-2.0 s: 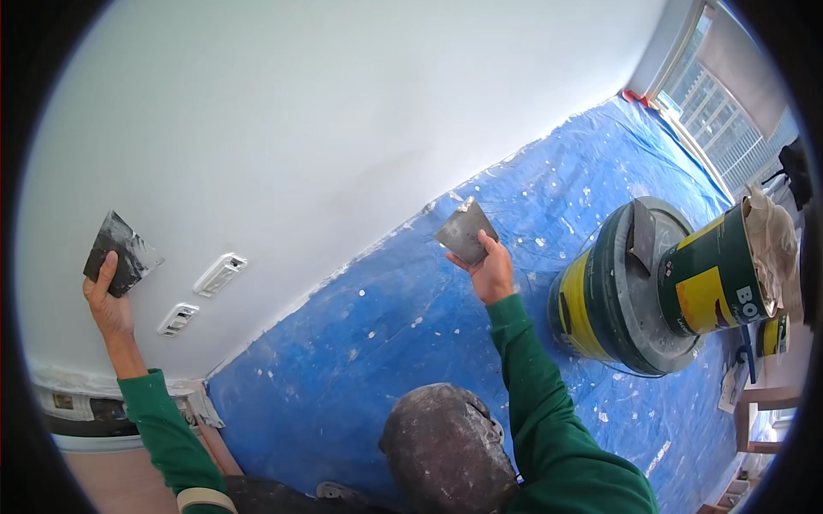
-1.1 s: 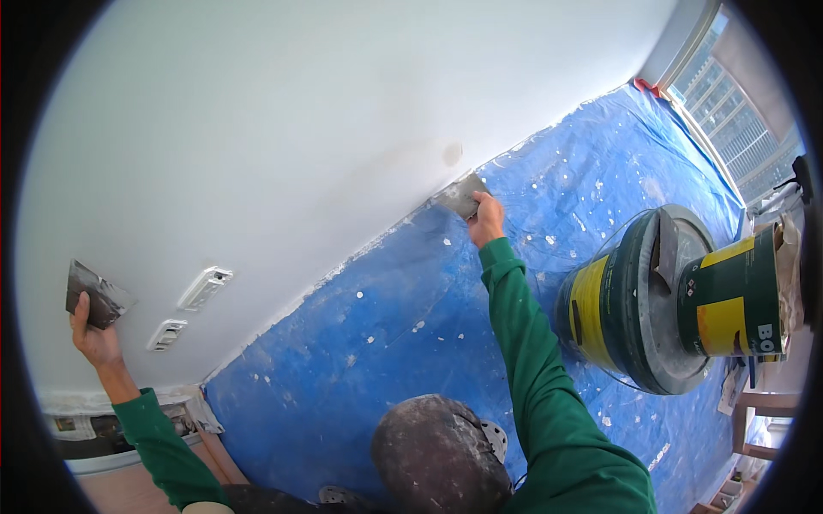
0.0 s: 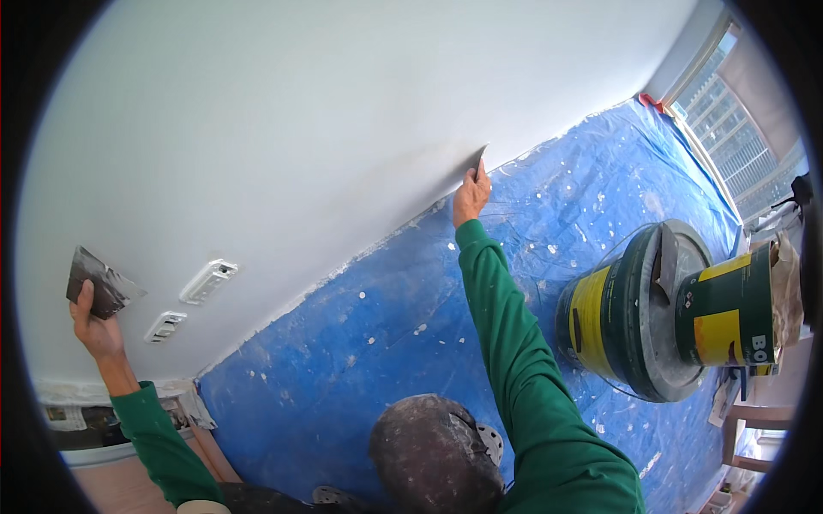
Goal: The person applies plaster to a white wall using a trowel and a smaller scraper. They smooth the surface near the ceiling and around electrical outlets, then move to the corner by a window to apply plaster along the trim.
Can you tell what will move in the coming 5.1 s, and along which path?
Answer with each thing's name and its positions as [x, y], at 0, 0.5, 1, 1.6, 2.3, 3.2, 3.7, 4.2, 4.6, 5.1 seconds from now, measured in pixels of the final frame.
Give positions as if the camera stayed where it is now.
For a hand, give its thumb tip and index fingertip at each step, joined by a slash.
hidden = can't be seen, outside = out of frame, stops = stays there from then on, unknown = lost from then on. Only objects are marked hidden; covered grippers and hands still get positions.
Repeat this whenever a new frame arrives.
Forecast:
plaster-smeared metal scraper blade: [102, 283] [101, 285] [100, 286] [95, 295] [100, 296] [98, 296] [97, 297] [227, 267] [315, 296] [297, 305]
gray metal scraper blade: [476, 163] [483, 171] [510, 188] [460, 186] [493, 155] [488, 188] [482, 163] [434, 277] [368, 314] [397, 321]
left hand: [84, 286]/[82, 266] [84, 289]/[84, 267] [80, 291]/[81, 270] [75, 298]/[74, 276] [81, 299]/[81, 276] [78, 299]/[79, 276] [79, 301]/[80, 278] [199, 247]/[216, 241] [291, 290]/[295, 270] [294, 322]/[290, 296]
right hand: [471, 168]/[478, 158] [493, 164]/[489, 164] [515, 184]/[513, 179] [467, 193]/[464, 188] [509, 152]/[504, 151] [499, 182]/[495, 179] [492, 154]/[491, 153] [464, 289]/[451, 254] [380, 331]/[355, 293] [431, 317]/[423, 300]

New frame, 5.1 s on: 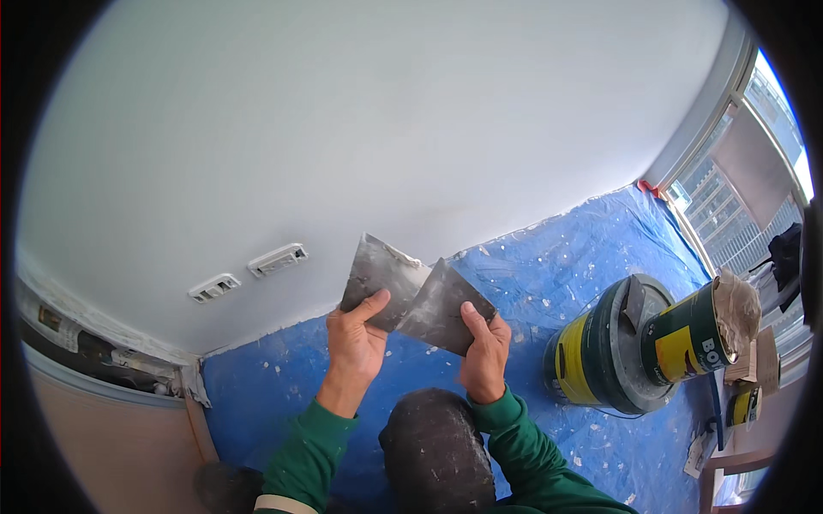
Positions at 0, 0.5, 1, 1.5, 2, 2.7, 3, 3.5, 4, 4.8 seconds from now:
plaster-smeared metal scraper blade: [383, 280] [384, 310] [348, 287] [371, 272] [208, 205] [135, 244] [135, 241] [136, 242] stops
gray metal scraper blade: [445, 308] [418, 301] [434, 319] [436, 291] [484, 283] [483, 214] [510, 221] [470, 228] [490, 269] [491, 231]
left hand: [380, 290]/[377, 274] [375, 299]/[377, 290] [330, 271]/[339, 265] [371, 255]/[374, 254] [187, 193]/[193, 184] [118, 233]/[122, 223] [118, 232]/[124, 220] [118, 235]/[125, 223] [121, 232]/[127, 221] [124, 228]/[130, 217]
right hand: [470, 306]/[464, 297] [438, 333]/[428, 309] [448, 339]/[435, 317] [443, 318]/[430, 291] [492, 293]/[485, 273] [472, 227]/[485, 206] [509, 225]/[511, 215] [472, 235]/[475, 220] [495, 269]/[493, 263] [497, 232]/[495, 225]

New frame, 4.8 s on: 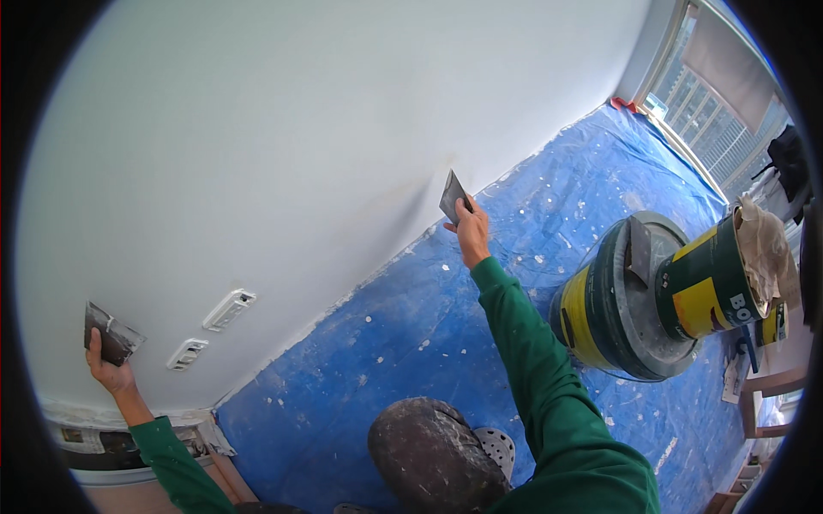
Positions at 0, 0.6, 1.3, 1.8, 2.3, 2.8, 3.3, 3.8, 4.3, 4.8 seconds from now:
plaster-smeared metal scraper blade: [112, 334] [112, 332] [122, 324] [195, 319] [70, 348] [53, 365] [54, 362] [73, 345] [114, 344] [103, 331]
gray metal scraper blade: [454, 198] [463, 183] [408, 271] [230, 307] [268, 376] [279, 388] [287, 384] [285, 344] [219, 324] [141, 318]
left hand: [92, 332]/[94, 317] [93, 331]/[95, 317] [102, 318]/[104, 305] [166, 309]/[187, 290] [50, 356]/[52, 334] unknown
right hand: [461, 198]/[457, 189] [466, 185]/[466, 174] [418, 271]/[409, 261] [246, 346]/[205, 317] [281, 380]/[273, 365] [280, 384]/[290, 372] [288, 379]/[297, 366] [267, 311]/[268, 303] [180, 287]/[178, 299] [138, 295]/[144, 289]

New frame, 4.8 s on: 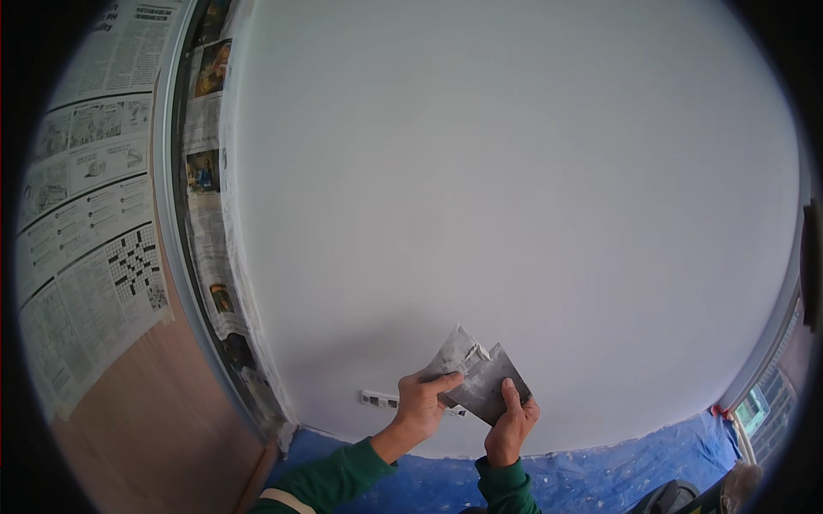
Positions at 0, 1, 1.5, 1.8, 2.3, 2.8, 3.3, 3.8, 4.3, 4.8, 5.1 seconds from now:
plaster-smeared metal scraper blade: [453, 364] [416, 346] [406, 346] [382, 332] [387, 336] [386, 338] [391, 343] [396, 345] [422, 365] [351, 316] [333, 318]
gray metal scraper blade: [490, 385] [502, 382] [458, 391] [533, 315] [550, 128] [556, 131] [543, 124] [542, 129] [454, 371] [400, 456] [416, 480]
left hand: [458, 374]/[458, 369] [407, 328]/[416, 330] [398, 332]/[401, 333] [373, 319]/[376, 317] [376, 322]/[382, 320] [378, 324]/[384, 325] [383, 327]/[388, 328] [388, 330]/[392, 329] [409, 344]/[416, 346] [324, 291]/[326, 284] [317, 297]/[318, 291]
right hand: [512, 381]/[506, 379] [503, 407]/[497, 386] [472, 416]/[447, 393] [553, 352]/[542, 324] [573, 147]/[559, 128] [576, 150]/[561, 130] [568, 152]/[551, 126] [561, 151]/[548, 130] [454, 402]/[447, 375] [436, 484]/[414, 466] outside/[404, 504]

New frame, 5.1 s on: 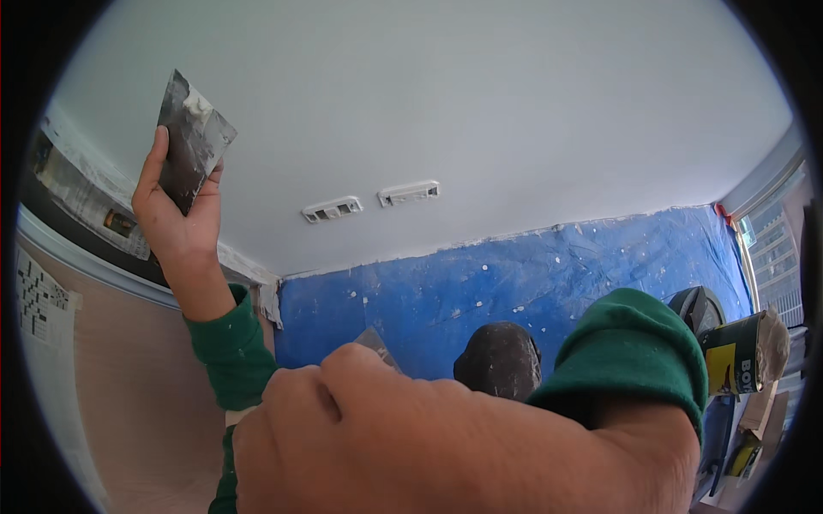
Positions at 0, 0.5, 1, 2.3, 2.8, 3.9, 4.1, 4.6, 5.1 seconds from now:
plaster-smeared metal scraper blade: [193, 139] [188, 133] [197, 128] [262, 129] [280, 133] [303, 140] [362, 152] [469, 169] [316, 115]
gray metal scraper blade: [374, 348] [384, 376] [412, 328] [409, 322] [411, 318] [409, 318] [444, 284] [534, 200] [591, 239]
left hand: [151, 131]/[163, 122] [149, 130]/[159, 119] [154, 120]/[163, 108] [240, 112]/[241, 107] [261, 119]/[260, 110] [291, 127]/[290, 117] [351, 131]/[346, 122] [474, 153]/[472, 152] [305, 102]/[306, 92]
right hand: [380, 425]/[369, 400] [362, 438]/[372, 419] [430, 331]/[429, 330] [427, 329]/[426, 326] [426, 328]/[427, 324] [429, 328]/[425, 323] [466, 298]/[453, 285] [541, 238]/[522, 203] [595, 243]/[595, 229]

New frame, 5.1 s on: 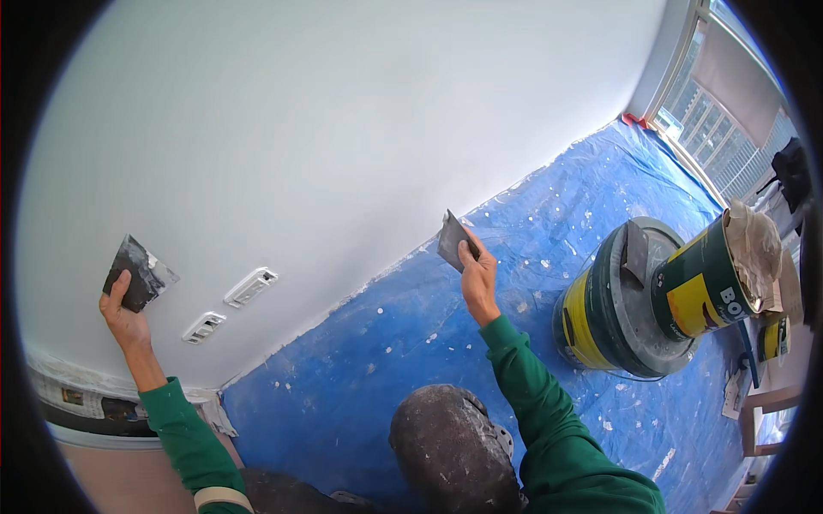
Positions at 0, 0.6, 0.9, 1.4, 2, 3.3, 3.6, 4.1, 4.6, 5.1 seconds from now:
plaster-smeared metal scraper blade: [139, 274] [130, 294] [129, 295] [127, 295] [128, 294] hidden [132, 293] [135, 293] stops
gray metal scraper blade: [455, 242] [461, 204] [454, 219] [443, 221] [448, 210] [471, 204] [441, 219] [458, 203] [472, 225] [446, 220]
left hand: [125, 270]/[125, 258] [112, 290]/[113, 271] stops
right hand: [461, 245]/[457, 228] [458, 209]/[464, 198] [457, 218]/[458, 208] [454, 217]/[452, 211] [444, 216]/[451, 208] [474, 209]/[476, 203] [442, 223]/[443, 216] [469, 191]/[461, 194] [480, 217]/[476, 216] [459, 217]/[452, 216]

